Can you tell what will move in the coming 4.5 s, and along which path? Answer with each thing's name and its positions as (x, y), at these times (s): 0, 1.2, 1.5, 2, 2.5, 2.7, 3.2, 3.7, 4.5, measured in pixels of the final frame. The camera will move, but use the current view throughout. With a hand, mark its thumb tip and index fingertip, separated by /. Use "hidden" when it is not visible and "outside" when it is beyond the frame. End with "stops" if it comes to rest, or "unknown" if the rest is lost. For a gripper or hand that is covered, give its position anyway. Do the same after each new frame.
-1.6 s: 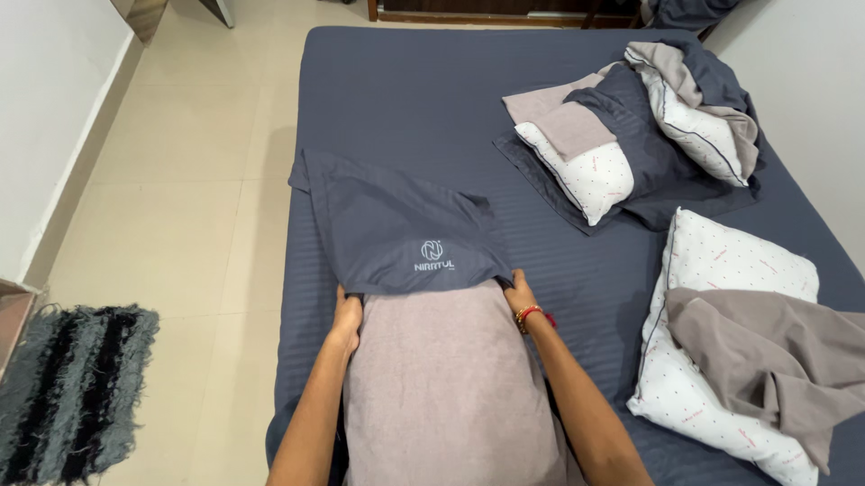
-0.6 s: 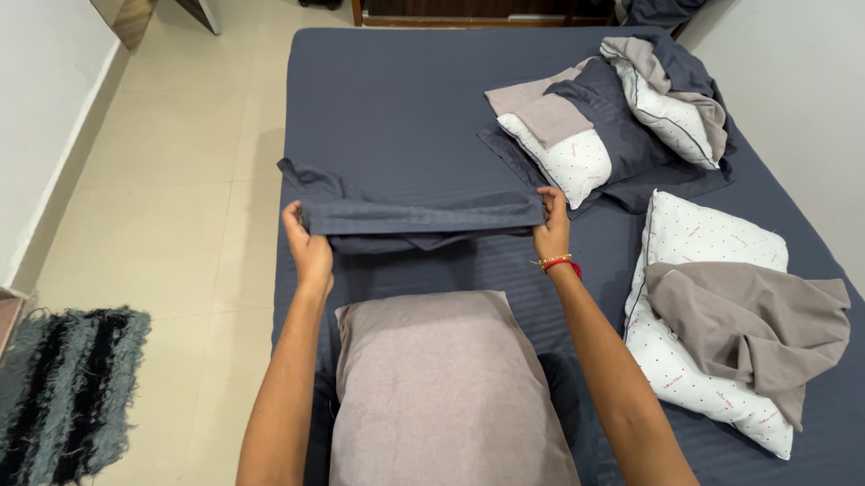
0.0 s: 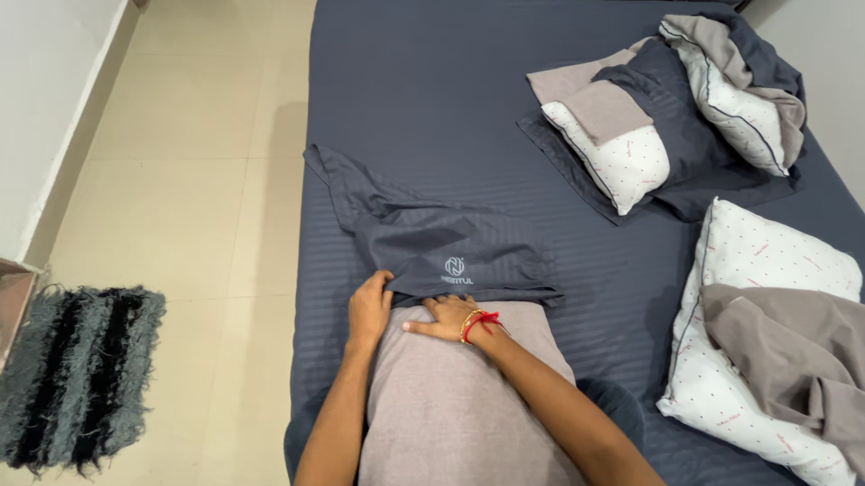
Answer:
mauve pillow: (459, 402) (468, 412) (474, 414) (477, 407) (486, 406) (476, 401) (469, 390) (464, 404) (468, 410)
left hand: (391, 288)/(388, 273) (412, 321)/(406, 317) (421, 326)/(412, 324) (423, 312)/(427, 281) (470, 314)/(460, 268) (506, 327)/(483, 293) (491, 298)/(483, 280) (456, 286)/(457, 277) (466, 318)/(473, 305)
right hand: (405, 330)/(426, 305) (426, 314)/(444, 277) (476, 288)/(471, 274) (494, 297)/(492, 283) (546, 294)/(541, 284) (540, 284)/(532, 278) (536, 276)/(539, 274) (542, 314)/(552, 319) (535, 318)/(537, 306)

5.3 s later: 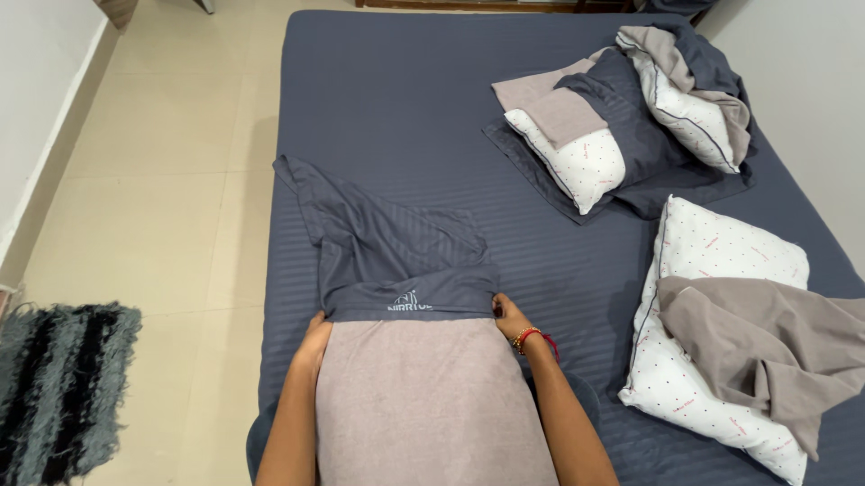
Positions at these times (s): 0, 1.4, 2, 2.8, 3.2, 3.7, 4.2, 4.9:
dark gray pillowcase with logo: (399, 254) (400, 239) (392, 254) (389, 274) (396, 262) (395, 262) (409, 257) (391, 260)
mauve pillow: (426, 408) (432, 384) (430, 418) (431, 436) (428, 424) (427, 424) (435, 414) (424, 415)
left hand: (342, 316)/(336, 308) (345, 318)/(332, 302) (325, 354)/(320, 355) (336, 369)/(342, 358) (327, 344)/(319, 329) (343, 343)/(336, 317) (349, 328)/(345, 309) (324, 339)/(316, 311)
right hand: (484, 321)/(489, 307) (495, 307)/(494, 292) (508, 329)/(515, 321) (488, 328)/(494, 323) (494, 341)/(500, 329) (492, 337)/(498, 331) (518, 311)/(515, 296) (500, 321)/(503, 310)

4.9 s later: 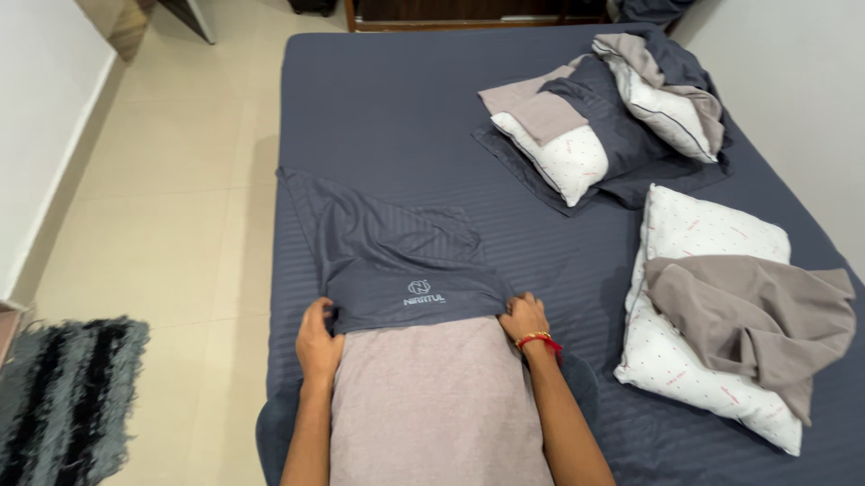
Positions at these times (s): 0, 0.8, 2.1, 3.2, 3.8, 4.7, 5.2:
dark gray pillowcase with logo: (400, 257) (418, 258) (409, 268) (416, 266) (418, 240) (419, 258) (422, 257)
mauve pillow: (432, 405) (461, 413) (445, 412) (451, 381) (451, 381) (446, 418) (446, 407)
left hand: (337, 330)/(330, 303) (413, 317)/(409, 311) (363, 318)/(359, 322) (357, 239)/(355, 239) (358, 252)/(350, 240) (346, 348)/(342, 326) (360, 343)/(359, 322)
right hand: (506, 316)/(508, 306) (498, 308)/(500, 306) (503, 305)/(512, 310) (441, 207)/(453, 207) (495, 244)/(501, 227) (512, 338)/(517, 329) (513, 333)/(513, 322)

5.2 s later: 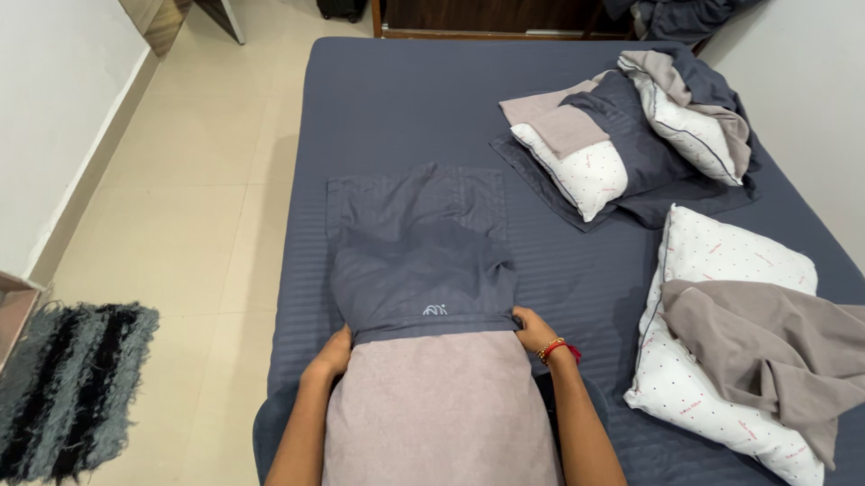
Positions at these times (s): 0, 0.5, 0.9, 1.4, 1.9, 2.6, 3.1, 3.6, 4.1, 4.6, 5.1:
dark gray pillowcase with logo: (422, 257) (420, 253) (427, 259) (430, 262) (425, 265) (425, 268) (428, 267) (427, 268) (465, 279) (741, 213) (672, 268)
mauve pillow: (439, 409) (439, 410) (447, 424) (448, 433) (448, 442) (446, 435) (449, 436) (446, 437) (472, 433) (613, 321) (549, 307)
white dotted pillow: (733, 340) (733, 340) (733, 340) (733, 340) (733, 340) (733, 340) (733, 340) (733, 340) (733, 340) (733, 340) (699, 344)
taupe pillowcase: (773, 351) (773, 351) (773, 351) (773, 351) (773, 351) (773, 351) (773, 351) (773, 351) (773, 351) (773, 351) (748, 356)
left hand: (356, 340)/(356, 319) (341, 348)/(346, 335) (353, 368)/(357, 350) (354, 355)/(357, 337) (362, 378)/(371, 369) (379, 355)/(380, 354) (366, 348)/(364, 353) (383, 351)/(354, 340) (424, 383)/(391, 295) (634, 225)/(650, 190) (590, 361)/(642, 344)
right hand: (510, 338)/(511, 327) (521, 335)/(515, 319) (520, 342)/(518, 336) (516, 342)/(514, 330) (513, 348)/(503, 341) (499, 340)/(501, 341) (516, 338)/(516, 340) (497, 346)/(510, 346) (532, 369)/(549, 308) (735, 320)/(800, 300) (698, 425)/(696, 389)

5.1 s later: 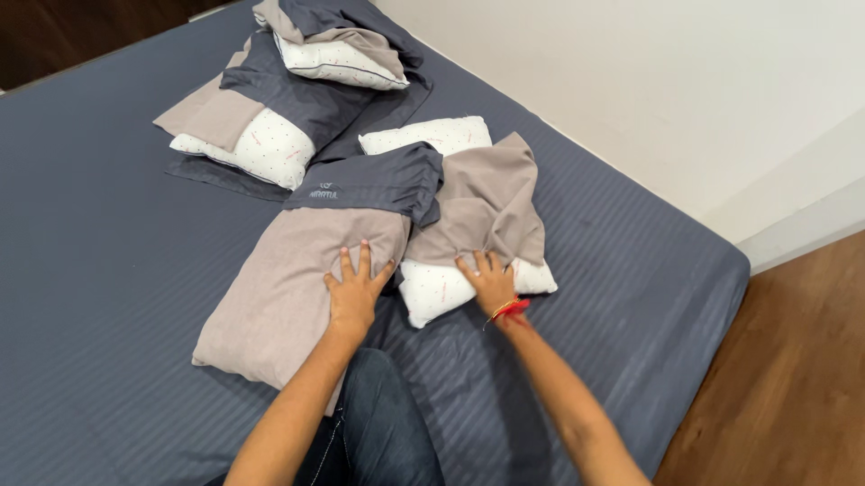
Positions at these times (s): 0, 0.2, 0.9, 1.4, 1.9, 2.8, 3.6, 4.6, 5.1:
dark gray pillowcase with logo: (368, 185) (372, 193) (398, 163) (390, 195) (316, 155) (281, 169) (301, 236) (330, 285) (336, 271)
mauve pillow: (300, 283) (300, 287) (322, 261) (326, 290) (326, 305) (337, 261) (400, 311) (432, 388) (431, 368)
white dotted pillow: (457, 219) (471, 211) (472, 189) stops
taupe pillowcase: (484, 205) (512, 198) (538, 206) stops
left hand: (366, 298)/(390, 257) (365, 313)/(386, 267) (403, 216)/(421, 173) (407, 228)/(412, 214) (329, 176)/(326, 172) (282, 246)/(230, 233) (294, 298)/(282, 310) (317, 380)/(306, 368) (325, 361)/(293, 347)
right hand: (478, 279)/(458, 257) (554, 256)/(544, 238) (587, 345)/(579, 297) (580, 281)/(574, 248) (587, 255)/(592, 235) (331, 243)/(339, 187) (373, 238)/(376, 223) (419, 285)/(414, 275) (422, 285)/(427, 275)

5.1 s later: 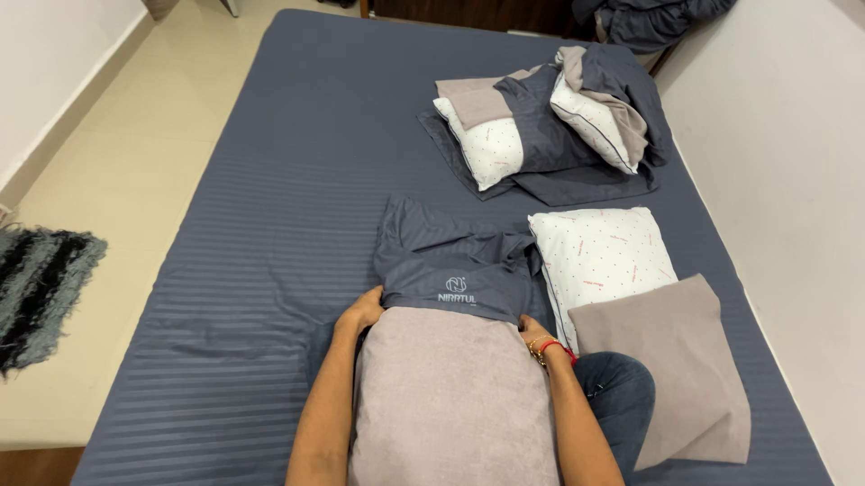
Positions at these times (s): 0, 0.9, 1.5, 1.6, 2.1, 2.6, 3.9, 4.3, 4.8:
dark gray pillowcase with logo: (454, 262) (447, 273) (448, 274) (446, 274) (445, 279) (442, 279) (453, 286) (446, 284) (446, 280)
mauve pillow: (453, 394) (442, 418) (449, 429) (447, 432) (446, 426) (443, 422) (451, 435) (446, 428) (445, 425)
left hand: (392, 314)/(381, 285) (373, 330)/(365, 313) (387, 339)/(392, 332) (384, 339)/(391, 336) (374, 336)/(381, 324) (368, 334)/(375, 317) (394, 344)/(401, 338) (371, 337)/(367, 309) (370, 333)/(372, 321)
right hand: (503, 329)/(513, 327) (516, 333)/(520, 323) (493, 333)/(501, 325) (493, 338)/(497, 326) (516, 338)/(517, 324) (511, 352)/(510, 342) (505, 343)/(506, 344) (510, 348)/(515, 336) (515, 355)/(511, 343)

